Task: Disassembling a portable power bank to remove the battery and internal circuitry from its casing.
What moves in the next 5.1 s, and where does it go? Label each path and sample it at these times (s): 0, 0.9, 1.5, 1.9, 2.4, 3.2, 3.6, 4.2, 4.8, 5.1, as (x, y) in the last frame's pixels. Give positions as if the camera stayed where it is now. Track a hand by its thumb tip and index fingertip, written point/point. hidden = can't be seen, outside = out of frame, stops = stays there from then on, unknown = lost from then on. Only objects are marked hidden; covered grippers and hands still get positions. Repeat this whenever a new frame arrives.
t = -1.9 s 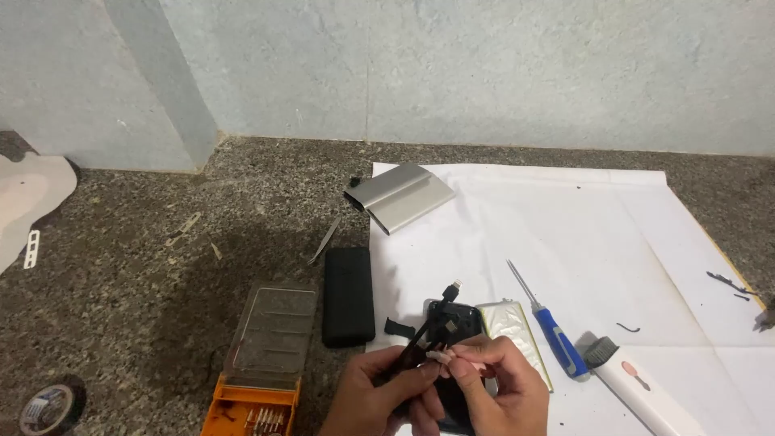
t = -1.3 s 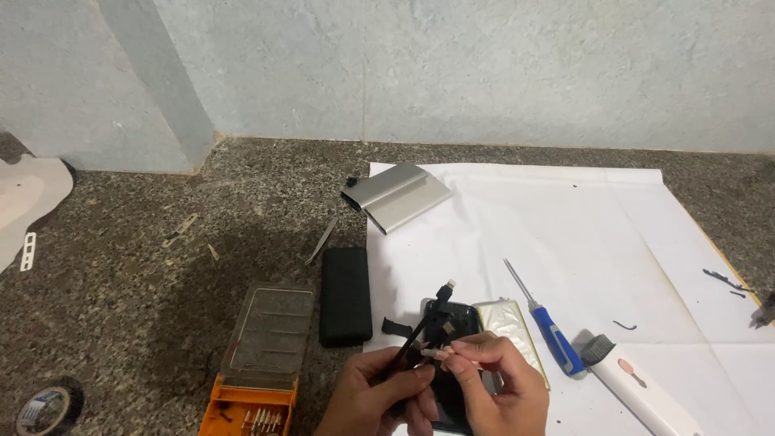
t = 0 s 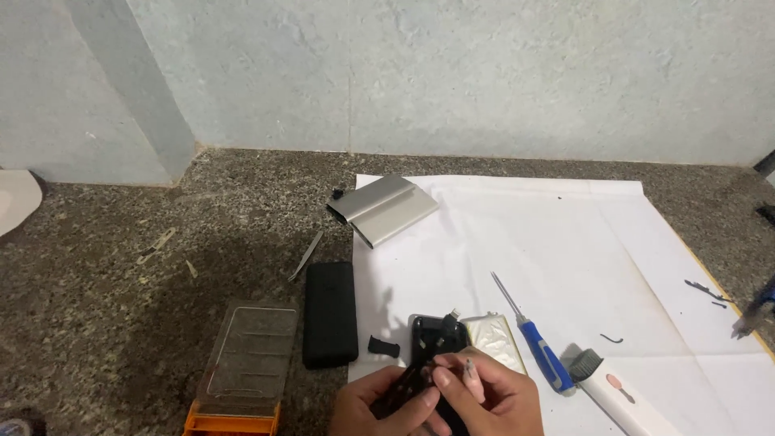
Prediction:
black multi-connector cable bundle: (424, 363) (434, 351) (441, 354) (446, 355) (450, 351) (452, 354) (464, 360) (482, 373) (392, 319) (437, 432)
pink craft knife: (472, 380) (482, 368) (489, 361) (491, 360) (512, 357) (491, 375) (493, 373) (508, 373) (529, 362) (529, 362)
left hand: (440, 388)/(441, 387) (427, 370)/(427, 368) (433, 373)/(429, 370) (425, 371)/(428, 366) (415, 369)/(410, 348) (409, 366)/(399, 350) (435, 397)/(403, 374) (463, 422)/(428, 406) (360, 347)/(350, 319) (421, 385)/(404, 345)
right hand: (436, 369)/(432, 366) (453, 350)/(451, 360) (445, 362)/(448, 349) (451, 359)/(446, 357) (472, 342)/(469, 353) (440, 389)/(447, 332) (451, 361)/(432, 365) (463, 353)/(446, 365) (586, 328)/(579, 310) (473, 384)/(454, 355)

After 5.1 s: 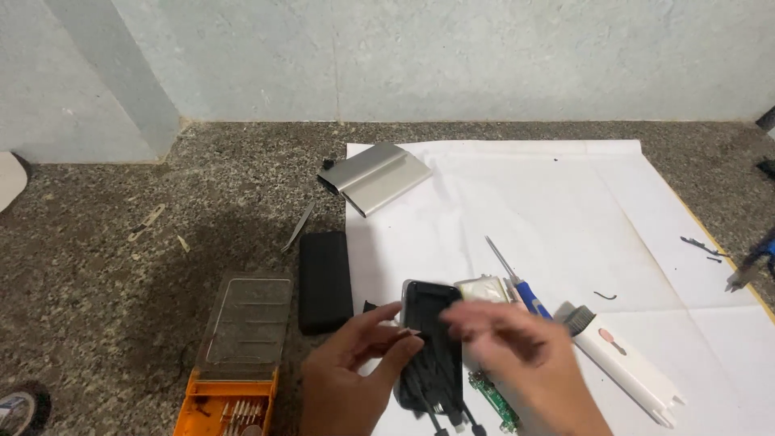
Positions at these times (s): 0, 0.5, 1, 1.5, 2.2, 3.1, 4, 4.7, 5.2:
black multi-connector cable bundle: (434, 386) (487, 341) (524, 330) (483, 363) (475, 362) (489, 390) hidden (502, 371) (493, 376)
black power bank casing half with cable grooves: (431, 346) (432, 346) (404, 349) (405, 365) (406, 367) (417, 383) (429, 387) (403, 364) (405, 366)
left hand: (417, 343)/(399, 307) (430, 360)/(403, 314) (368, 327)/(377, 307) (374, 328)/(387, 316) (380, 328)/(395, 326) (386, 338)/(407, 337) (423, 368)/(418, 370) (370, 322)/(387, 309) (367, 323)/(389, 315)
right hand: (467, 338)/(449, 313) (476, 318)/(484, 323) (509, 308)/(511, 323) (476, 357)/(527, 382) (474, 359)/(525, 374) (480, 374)/(528, 391) (483, 381)/(491, 413) (494, 384)/(473, 367) (467, 381)/(481, 399)

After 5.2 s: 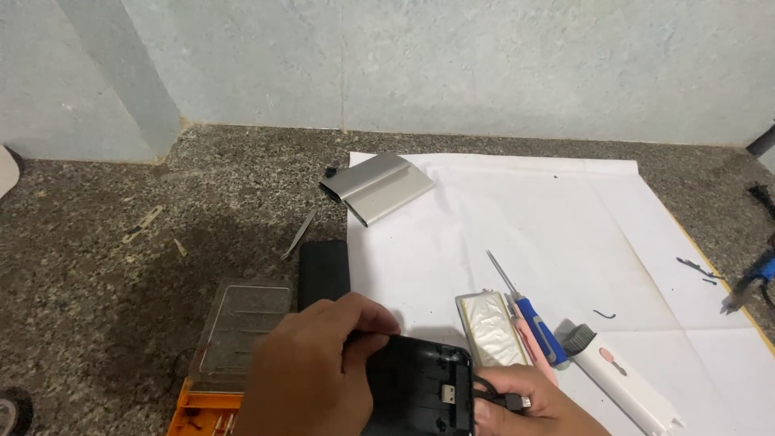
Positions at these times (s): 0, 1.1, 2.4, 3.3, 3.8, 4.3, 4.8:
black multi-connector cable bundle: (494, 396) (461, 390) (516, 284) (528, 310) (499, 327) (467, 314) (483, 304)
black power bank casing half with cable grooves: (407, 385) (394, 382) (540, 376) (451, 391) (421, 367) (438, 407) (441, 406)
small black plastic piece: (378, 324) (378, 324) (378, 324) (389, 326) (397, 318) (401, 364) (407, 354)
left hand: (368, 339)/(392, 331) (367, 330)/(386, 326) (493, 411)/(493, 369) (360, 349)/(387, 322) (391, 314)/(409, 308) (395, 363)/(411, 355) (392, 363)/(403, 361)
right hand: (468, 401)/(481, 420) (448, 386)/(443, 397) (559, 307)/(525, 305) (521, 318)/(482, 297) (457, 391)/(459, 327) (459, 336)/(447, 343) (462, 325)/(482, 362)

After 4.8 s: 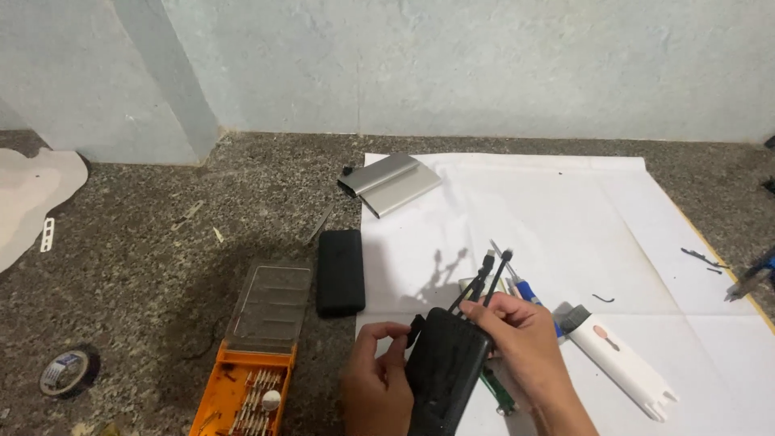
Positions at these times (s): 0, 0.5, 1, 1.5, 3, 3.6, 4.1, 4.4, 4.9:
black multi-connector cable bundle: (482, 283) (498, 276) (526, 298) (519, 300) (510, 294) stops
black power bank casing half with cable grooves: (443, 373) (441, 334) (448, 278) (440, 278) (432, 288) (430, 293) stops
small black plastic piece: (414, 329) (372, 308) (374, 301) (395, 311) (389, 311) (393, 318) (396, 320) (393, 320) (389, 327)
left hand: (400, 335)/(411, 335) (356, 321)/(370, 310) (365, 319)/(370, 305) (387, 321)/(381, 322) (389, 324)/(359, 290) (397, 327)/(365, 281) (400, 335)/(366, 287) (397, 332)/(369, 288) (392, 329)/(399, 321)
right hand: (463, 303)/(480, 333) (478, 295)/(477, 306) (482, 287)/(473, 300) (474, 291)/(457, 293) (469, 299)/(463, 283) (473, 297)/(469, 287) (470, 296)/(463, 290) (470, 297)/(463, 289) (467, 297)/(453, 307)

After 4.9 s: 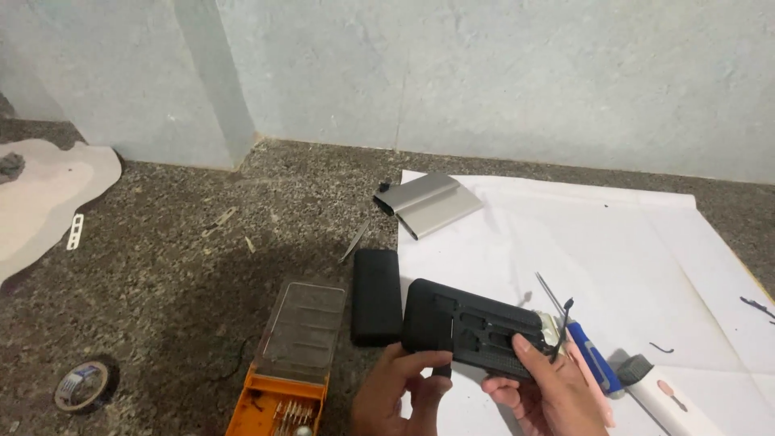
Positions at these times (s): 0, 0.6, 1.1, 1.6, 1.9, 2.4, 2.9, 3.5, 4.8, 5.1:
black multi-connector cable bundle: (559, 337) (591, 340) (600, 312) (565, 319) (596, 302) (620, 320) (656, 332) (640, 323) (627, 329) (634, 327)
black power bank casing half with cable grooves: (473, 329) (493, 322) (528, 359) (492, 383) (528, 413) (546, 420) outside (551, 426) (546, 424) (544, 422)
small black plastic piece: (442, 367) (450, 378) (433, 368) (416, 357) stops
left hand: (441, 367)/(447, 358) (444, 360)/(422, 317) (463, 391)/(468, 349) (473, 434)/(478, 373) outside outside outside outside outside outside
right hand: (516, 333)/(495, 342) (536, 334)/(507, 335) (588, 334)/(556, 321) (533, 356)/(508, 331) (580, 331)/(514, 308) (598, 324)/(563, 321) (645, 326)/(610, 314) (591, 339)/(576, 323) (584, 341)/(573, 325) (582, 340)/(569, 326)

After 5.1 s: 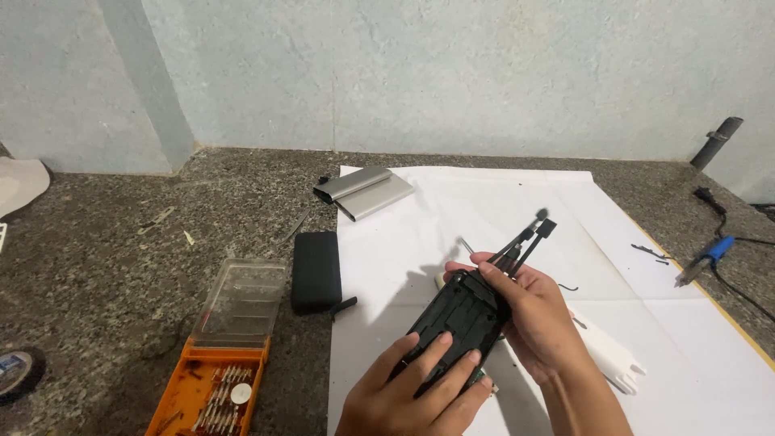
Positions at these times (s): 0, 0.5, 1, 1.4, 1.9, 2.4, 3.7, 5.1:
black multi-connector cable bundle: (519, 247) (515, 249) (511, 251) (504, 252) (531, 234) (537, 236) (507, 246) (532, 297)
black power bank casing half with cable grooves: (454, 334) (453, 335) (449, 336) (445, 334) (481, 331) (493, 333) (480, 328) (435, 295)
small black plastic piece: (344, 305) (344, 305) (344, 305) (344, 305) (346, 305) (347, 304) (427, 333) (397, 319)
left hand: (487, 398)/(488, 386) (484, 398)/(487, 386) (482, 400)/(485, 382) (482, 400)/(484, 379) (433, 365)/(401, 284) (338, 325)/(346, 294) (424, 338)/(425, 328) (397, 338)/(406, 326)
right hand: (482, 265)/(474, 259) (479, 264)/(474, 259) (475, 272)/(450, 270) (467, 271)/(441, 274) (523, 244)/(476, 250) (542, 245)/(486, 251) (542, 241)/(490, 277) (473, 272)/(464, 267)

